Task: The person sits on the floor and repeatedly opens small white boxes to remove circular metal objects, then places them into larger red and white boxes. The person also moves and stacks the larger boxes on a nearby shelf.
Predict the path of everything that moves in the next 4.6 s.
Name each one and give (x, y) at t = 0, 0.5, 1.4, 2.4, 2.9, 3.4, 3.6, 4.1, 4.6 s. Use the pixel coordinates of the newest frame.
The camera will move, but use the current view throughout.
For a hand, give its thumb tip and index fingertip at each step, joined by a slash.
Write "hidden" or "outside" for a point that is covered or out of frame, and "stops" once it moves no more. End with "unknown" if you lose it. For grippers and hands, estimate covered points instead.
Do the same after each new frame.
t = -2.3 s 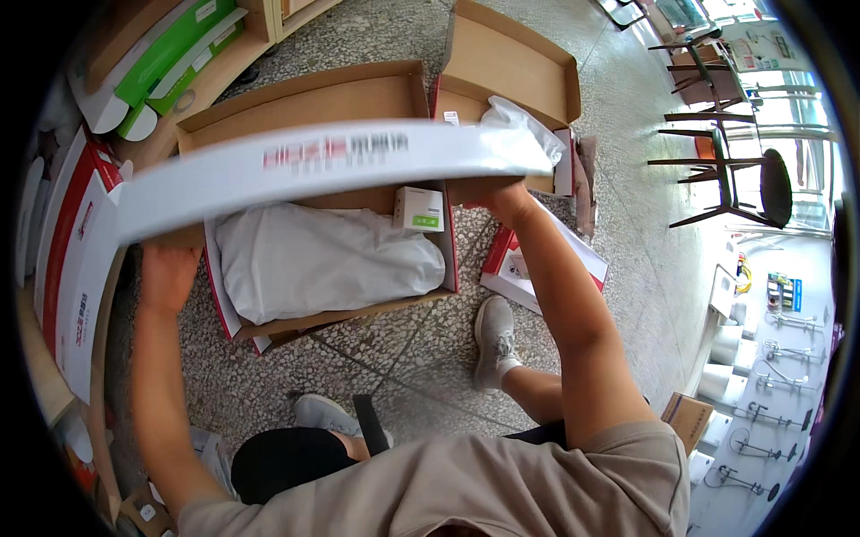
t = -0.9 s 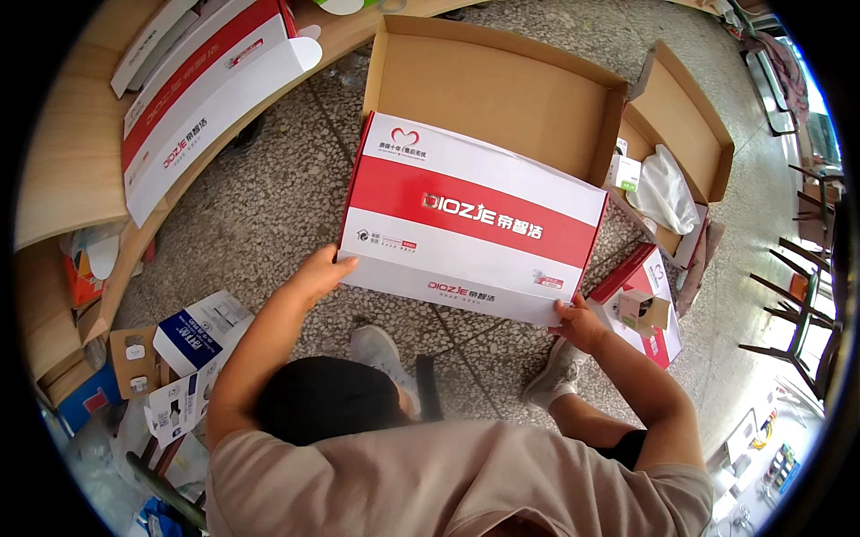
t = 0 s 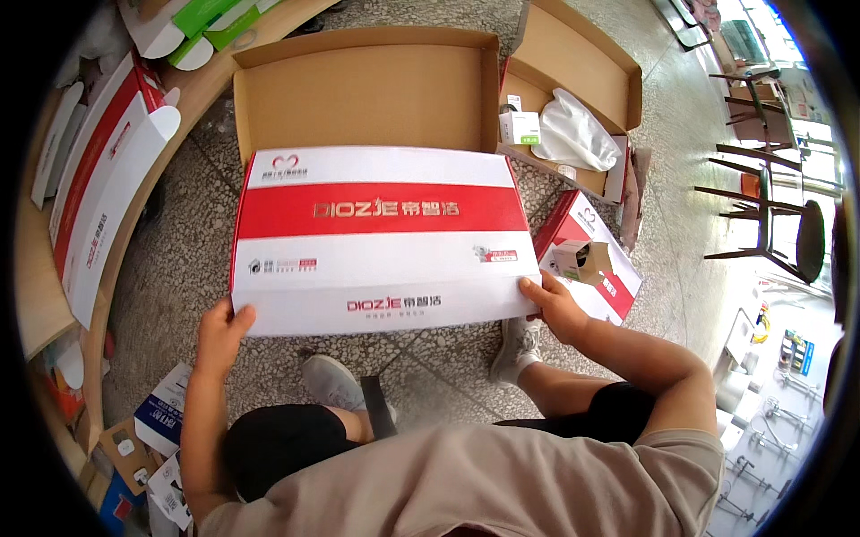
large red and white DIOZJE box: (383, 235) (382, 266) (384, 258) stops
large red and white DIOZJE box: (105, 175) (105, 175) (105, 175) (81, 189) (118, 171) (109, 172) stops
small white and green box with metal ring: (583, 260) (583, 260) (583, 260) hidden hidden (567, 258) (564, 258) (478, 217) (418, 238)
left hand: (252, 307)/(252, 298) (285, 338)/(283, 325) (280, 335)/(271, 321) unknown
right hand: (523, 279)/(517, 275) (485, 319)/(481, 306) (494, 315)/(494, 293) (395, 309)/(375, 269) (583, 263)/(586, 244) (588, 259)/(610, 244) (579, 263)/(594, 253) (517, 219)/(514, 215) (471, 281)/(480, 271)

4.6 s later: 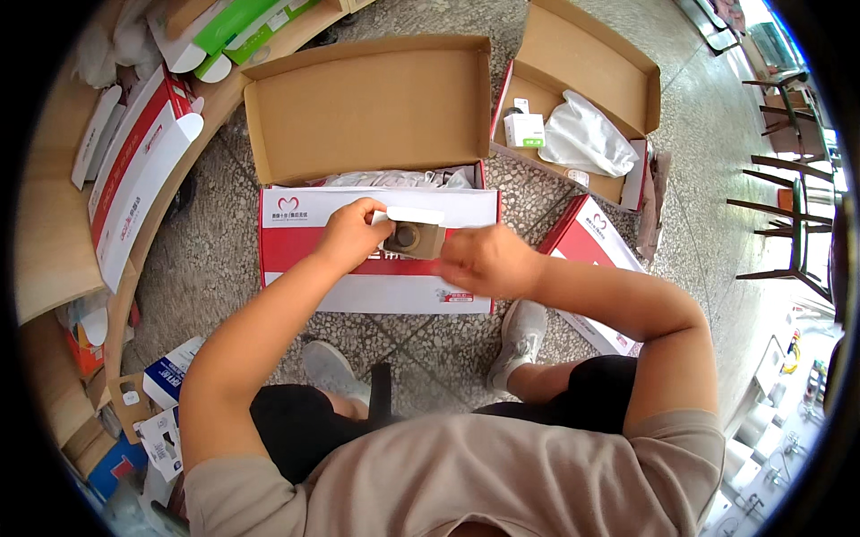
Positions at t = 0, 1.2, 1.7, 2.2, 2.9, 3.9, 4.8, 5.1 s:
small white and green box with metal ring: (410, 235) (412, 234) (420, 238) (419, 236) (426, 244) (416, 244) stops
left hand: (391, 223)/(385, 216) (393, 234)/(380, 200) (399, 236)/(385, 203) (379, 220)/(396, 217) (403, 243)/(404, 220) (391, 262)/(403, 230) (397, 254)/(394, 222) (226, 184)/(225, 179)
right hand: (441, 274)/(454, 267) (445, 255)/(442, 250) (449, 251)/(449, 214) (423, 252)/(435, 206) (436, 237)/(444, 228) (429, 264)/(430, 243) (438, 276)/(432, 250) (430, 263)/(416, 224)

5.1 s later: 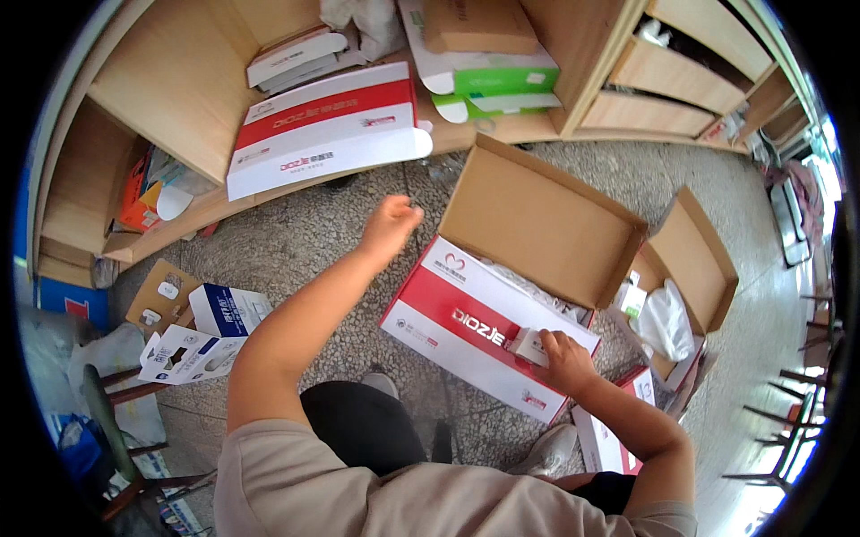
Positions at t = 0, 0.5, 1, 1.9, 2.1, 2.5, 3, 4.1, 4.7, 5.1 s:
small white and green box with metal ring: (532, 346) (447, 229) (383, 125) hidden hidden hidden hidden hidden hidden hidden
left hand: (419, 212)/(411, 205) (288, 73)/(308, 84) (284, 58)/(306, 76) (253, 174)/(246, 199) (250, 178)/(246, 195) (249, 188)/(251, 197) (254, 196)/(253, 206) (251, 202)/(252, 201) (257, 199)/(257, 198) (261, 197)/(257, 197)
right hand: (536, 366)/(543, 333) (450, 231)/(468, 223) (410, 125)/(432, 126) (408, 140)/(432, 140) (413, 143)/(429, 156) (418, 144)/(426, 152) (429, 141)/(441, 150) (430, 141)/(441, 152) (437, 143)/(449, 149) (449, 136)/(455, 145)

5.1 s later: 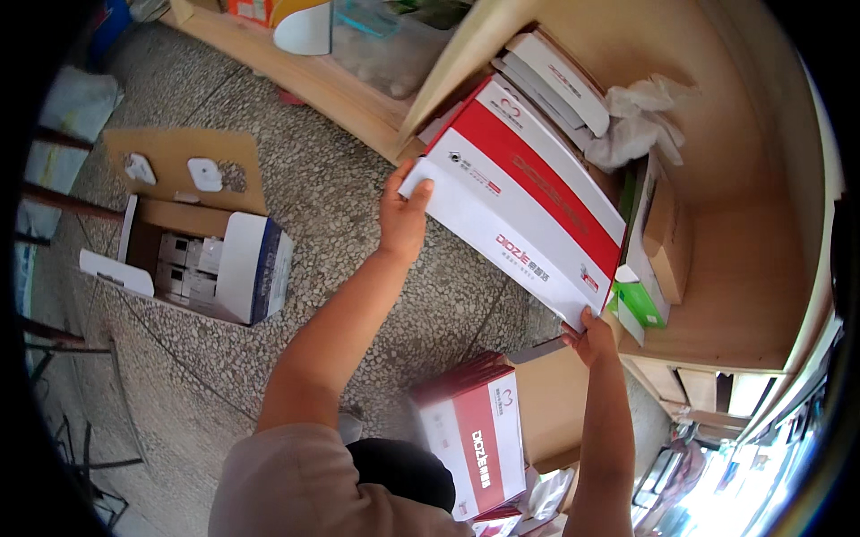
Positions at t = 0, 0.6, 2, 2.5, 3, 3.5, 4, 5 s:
large red and white DIOZJE box: (470, 440) (470, 440) (470, 440) (460, 447) (503, 442) (566, 191) (547, 202) (580, 213)
large red and white DIOZJE box: (521, 201) (524, 197) (526, 220) stops
left hand: (430, 181)/(413, 162) (439, 178)/(425, 167) (478, 368)/(475, 340) (426, 397)/(419, 377) (437, 401)/(440, 357) (462, 96)/(441, 82) (467, 120)/(434, 64) (477, 446)/(485, 433)
right hand: (587, 305)/(577, 306) (594, 305)/(583, 305) (564, 456)/(591, 450) (457, 504)/(438, 499) (470, 519)/(472, 498) (613, 295)/(600, 287) (578, 284)/(578, 284) (480, 531)/(484, 520)

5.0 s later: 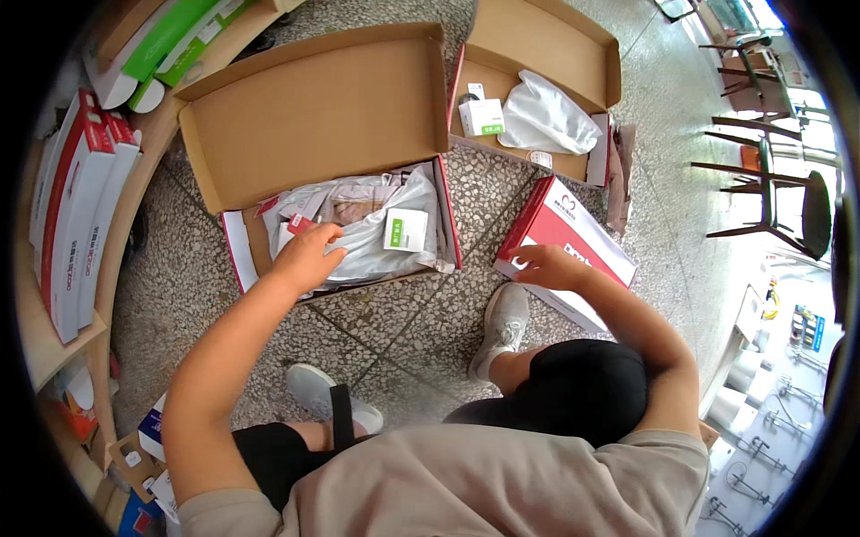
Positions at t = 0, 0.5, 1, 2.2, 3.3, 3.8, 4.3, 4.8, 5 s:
large red and white DIOZJE box: (571, 248) (571, 248) (571, 248) (571, 248) (571, 248) (563, 254) (529, 254) (557, 245) (554, 244)
small white and green box: (406, 230) (406, 230) (395, 233) (471, 277) (419, 207) stops
small white and green box with red tag: (294, 232) (291, 239) (285, 253) (290, 237) (304, 239) stops
left hand: (340, 256)/(335, 232) (327, 260)/(321, 246) (320, 290)/(308, 275) (301, 250)/(263, 240) (439, 238)/(434, 220) (507, 244)/(484, 229) (442, 223)/(425, 227) (563, 70)/(523, 104) (568, 64)/(529, 97)
right hand: (517, 278)/(512, 254) (473, 268)/(461, 253) (413, 257)/(401, 236) (490, 296)/(474, 263) (577, 244)/(602, 231) (603, 310)/(602, 309) (591, 310)/(572, 305) (578, 315)/(578, 309) (580, 306)/(587, 302)

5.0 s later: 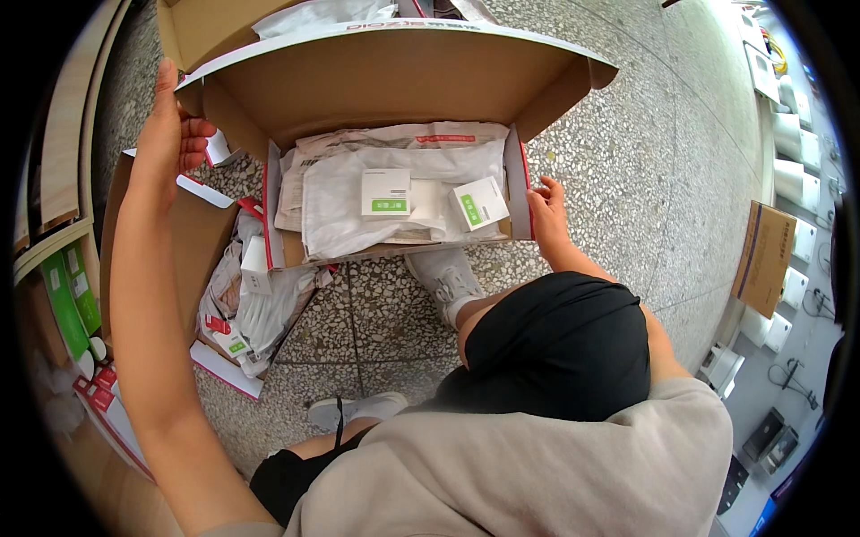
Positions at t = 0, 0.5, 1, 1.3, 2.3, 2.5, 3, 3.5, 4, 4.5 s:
large red and white DIOZJE box: (399, 181) (396, 177) (393, 175) (389, 177) (398, 199) (394, 199) (398, 199) (392, 200) (413, 186) (415, 191)
left hand: (175, 63)/(206, 111) (189, 45)/(221, 76) (207, 55)/(234, 67) (184, 99)/(229, 94) (294, 273)/(290, 276) (302, 275)/(307, 279) (303, 287)/(300, 278) (301, 287)/(281, 248) (316, 279)/(295, 246) (327, 281)/(297, 240)
right hand: (528, 194)/(541, 179) (414, 217)/(389, 181) (441, 218)/(422, 192) (541, 196)/(545, 186) unknown

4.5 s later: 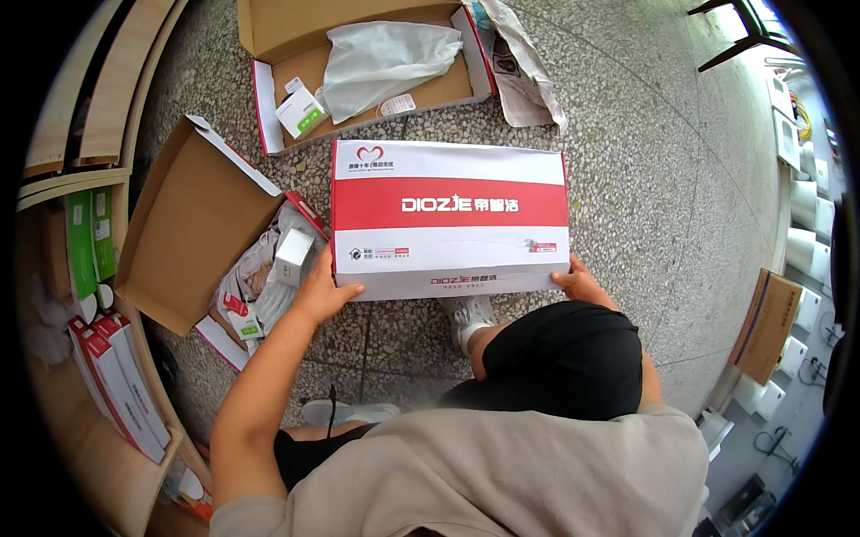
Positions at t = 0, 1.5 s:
large red and white DIOZJE box: (450, 217) (444, 185)
left hand: (356, 285)/(334, 241) (321, 184)/(305, 155)
right hand: (555, 272)/(554, 252) (586, 198)/(586, 177)

